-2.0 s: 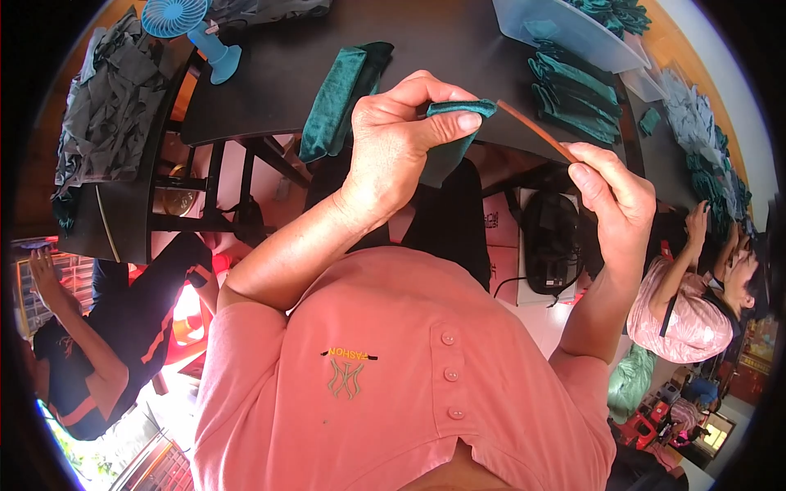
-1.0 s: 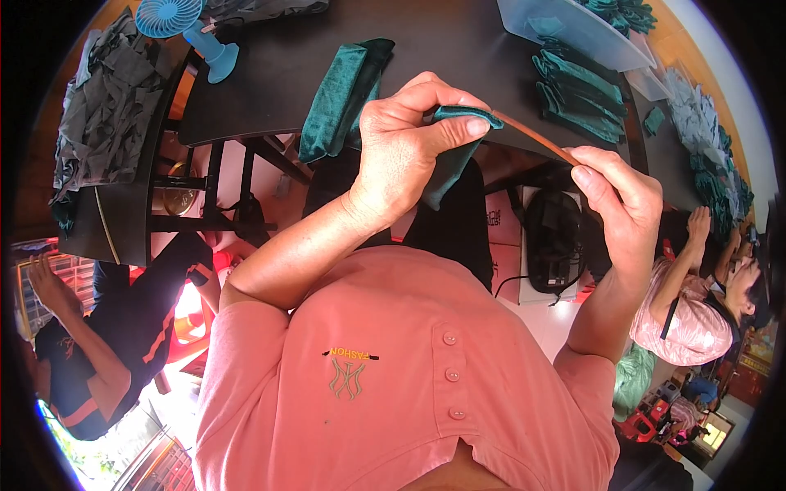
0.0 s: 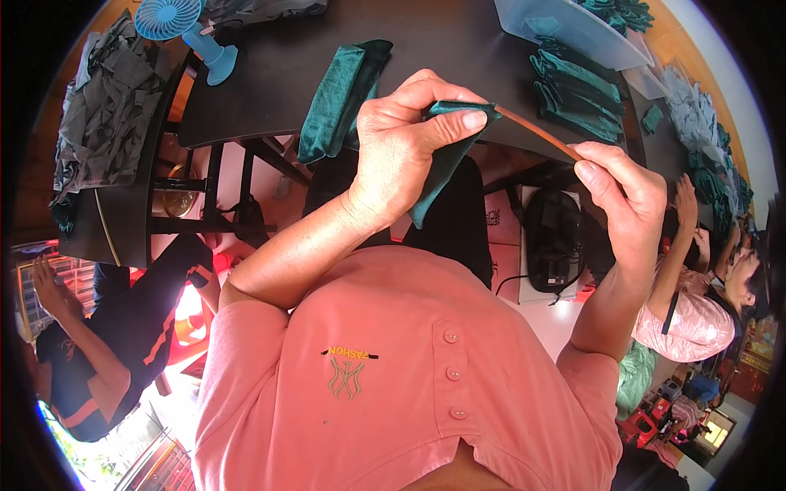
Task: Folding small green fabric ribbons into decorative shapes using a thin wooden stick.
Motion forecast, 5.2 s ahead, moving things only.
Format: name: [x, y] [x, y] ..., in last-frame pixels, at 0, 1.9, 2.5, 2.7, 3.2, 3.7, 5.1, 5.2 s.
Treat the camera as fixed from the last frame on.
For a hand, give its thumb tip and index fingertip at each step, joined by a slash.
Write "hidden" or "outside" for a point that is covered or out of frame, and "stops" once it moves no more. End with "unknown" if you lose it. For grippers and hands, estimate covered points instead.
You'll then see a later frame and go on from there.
thin wooden stick: [547, 137] [544, 104] [554, 109] [537, 107] [534, 109] [529, 114] [538, 112] [536, 111]
green velvet ribbon: hidden [500, 185] [475, 159] [482, 166] [482, 171] [474, 177] [472, 176] [478, 163]
right hand: [580, 170]/[580, 155] [514, 158]/[521, 153] [492, 152]/[499, 137] [497, 151]/[497, 142] [498, 153]/[501, 153] [491, 159]/[500, 157] [489, 158]/[496, 141] [489, 157]/[495, 139]

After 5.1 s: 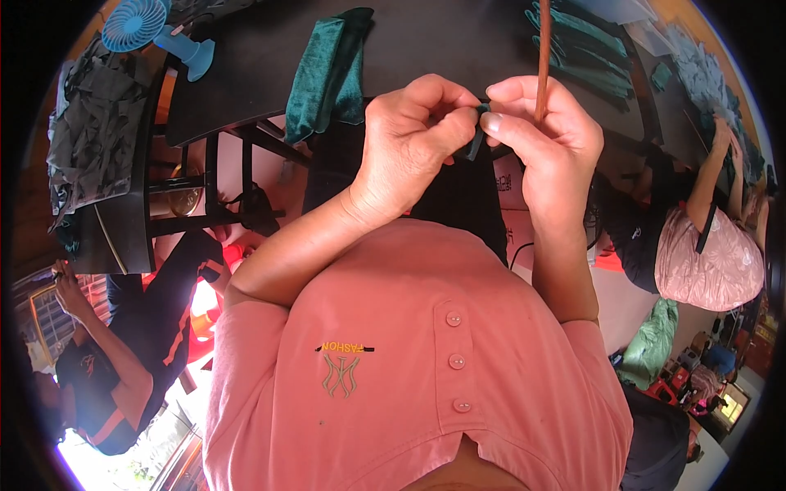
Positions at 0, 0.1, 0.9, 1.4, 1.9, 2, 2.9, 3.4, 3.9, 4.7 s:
thin wooden stick: [543, 64] [540, 62] [511, 64] [504, 76] [492, 83] [502, 89] [520, 79] [524, 85] [531, 94] [569, 94]
green velvet ribbon: [475, 137] [481, 124] [464, 152] [458, 152] [459, 165] [462, 173] [477, 148] [477, 150] [480, 157] [476, 140]
left hand: [467, 115]/[473, 110] [467, 117]/[472, 110] [463, 120]/[464, 120] [456, 126]/[458, 128] [449, 134]/[450, 135] [449, 136]/[449, 135] [454, 123]/[462, 117] [465, 124]/[463, 123] [470, 128]/[469, 127] [474, 123]/[481, 99]
right hand: [492, 117]/[499, 98] [493, 115]/[497, 95] [487, 121]/[476, 98] [478, 135]/[475, 117] [470, 144]/[471, 134] [469, 143]/[474, 138] [490, 124]/[492, 122] [489, 129]/[492, 126] [492, 136]/[496, 131] [512, 131]/[523, 117]

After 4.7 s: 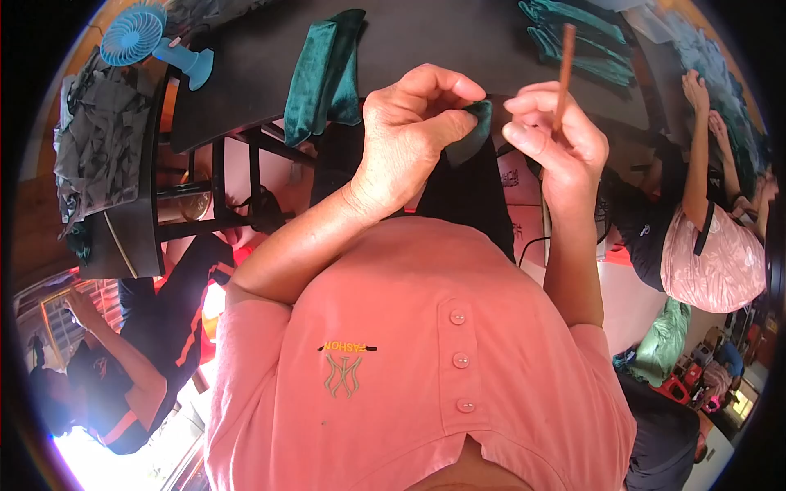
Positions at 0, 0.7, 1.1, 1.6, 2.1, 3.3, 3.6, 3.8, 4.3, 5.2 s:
thin wooden stick: [564, 83] [581, 75] [578, 74] [575, 68] [625, 70] [588, 78] [580, 80] [515, 139] [489, 149] [451, 132]
green velvet ribbon: [472, 135] [490, 125] [480, 136] [487, 140] [540, 129] hidden hidden hidden hidden hidden
green velvet ribbon: [307, 81] [307, 81] [307, 81] [307, 81] [307, 81] [307, 81] [307, 81] [307, 81] [307, 81] [314, 61]
left hand: [469, 118]/[475, 93] [484, 116]/[482, 104] [486, 112]/[484, 99] [503, 100]/[501, 104] [538, 141]/[534, 135] [514, 16]/[508, 15] [599, 427]/[658, 382] outside [340, 69]/[337, 53] [312, 44]/[312, 47]
right hand: [507, 125]/[518, 110] [519, 117]/[530, 95] [519, 119]/[530, 100] [530, 119]/[538, 94] [590, 101]/[595, 97] [642, 49]/[643, 48] [579, 104]/[563, 110] [508, 150]/[497, 162] [495, 162]/[480, 174] [467, 164]/[457, 172]

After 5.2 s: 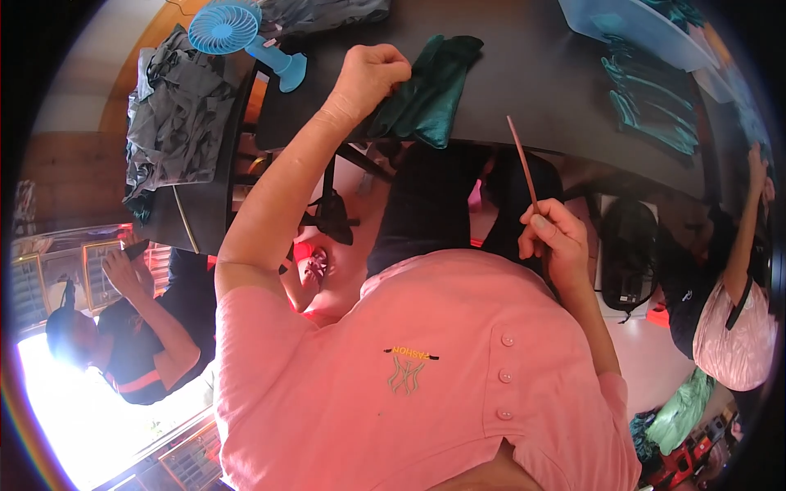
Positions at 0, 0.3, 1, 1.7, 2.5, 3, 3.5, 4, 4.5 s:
thin wooden stick: [528, 182] [514, 161] [485, 166] [462, 146] [571, 135] [577, 144] [583, 152] [588, 161] [595, 163]
green velvet ribbon: [408, 88] [406, 81] [412, 84] [429, 77] [539, 50] [584, 83] [564, 77] [566, 112] [570, 122]
left hand: [407, 72]/[407, 73] [401, 61]/[408, 62] [396, 93]/[392, 89] [418, 101]/[413, 98] [580, 85]/[566, 41] [614, 127]/[601, 78] [583, 92]/[561, 76] [539, 74]/[531, 73] [546, 80]/[543, 29]
right hand: [538, 215]/[528, 220] [523, 194]/[513, 202] [500, 193]/[491, 205] [467, 161]/[463, 179] [573, 153]/[555, 146] [581, 168]/[571, 163] [579, 166]/[567, 163] [591, 179]/[579, 177] [598, 181]/[594, 174]

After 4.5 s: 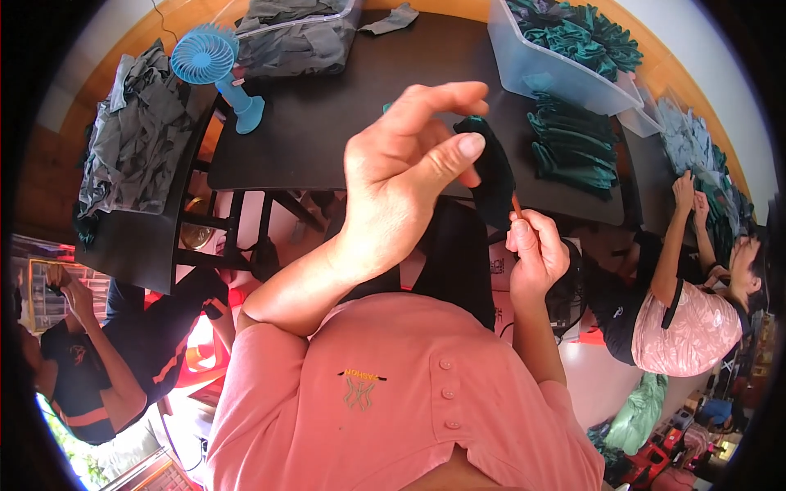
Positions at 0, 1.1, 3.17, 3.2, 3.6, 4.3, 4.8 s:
green velvet ribbon: [493, 174] [482, 206] [497, 217] [497, 220] [506, 224] [509, 223] [504, 218]
left hand: [475, 142]/[478, 98] [483, 167]/[498, 154] [496, 176]/[504, 176] [498, 178]/[505, 177] [508, 190]/[516, 186] [513, 199]/[515, 199] [501, 186]/[506, 185]
right hand: [519, 222]/[515, 216] [501, 231]/[492, 229] [513, 242]/[506, 243] [514, 242]/[508, 243] [522, 246]/[520, 245] [517, 246]/[507, 252] [517, 240]/[517, 242]

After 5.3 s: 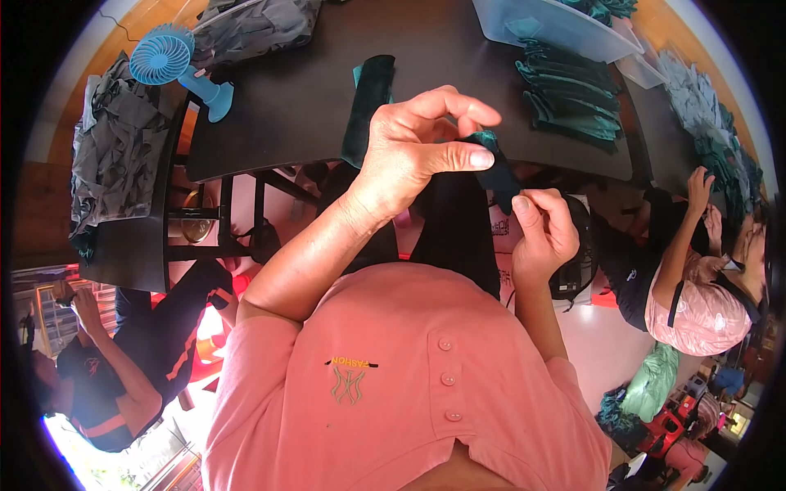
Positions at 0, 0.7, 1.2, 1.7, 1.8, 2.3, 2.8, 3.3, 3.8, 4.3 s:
thin wooden stick: hidden hidden hidden hidden hidden [476, 195] [490, 183] [505, 171] hidden hidden
green velvet ribbon: [497, 176] [493, 185] [491, 189] [488, 185] [477, 184] [452, 169] [485, 123] [495, 142] [509, 138] [500, 138]
left hand: [488, 162]/[491, 118] [483, 165]/[489, 153] [481, 169]/[488, 157] [467, 164]/[481, 165] [453, 163]/[467, 167] [429, 134]/[442, 136] [476, 230]/[488, 221] [513, 126]/[508, 97] [528, 159]/[521, 142] [483, 125]/[478, 117]
right hand: [517, 199]/[524, 197] [522, 203]/[532, 201] [517, 204]/[524, 201] [506, 204]/[514, 202] [498, 204]/[504, 204] [485, 208]/[483, 211] [506, 159]/[503, 159] [511, 176]/[508, 168] [507, 188]/[503, 181] [521, 178]/[515, 172]

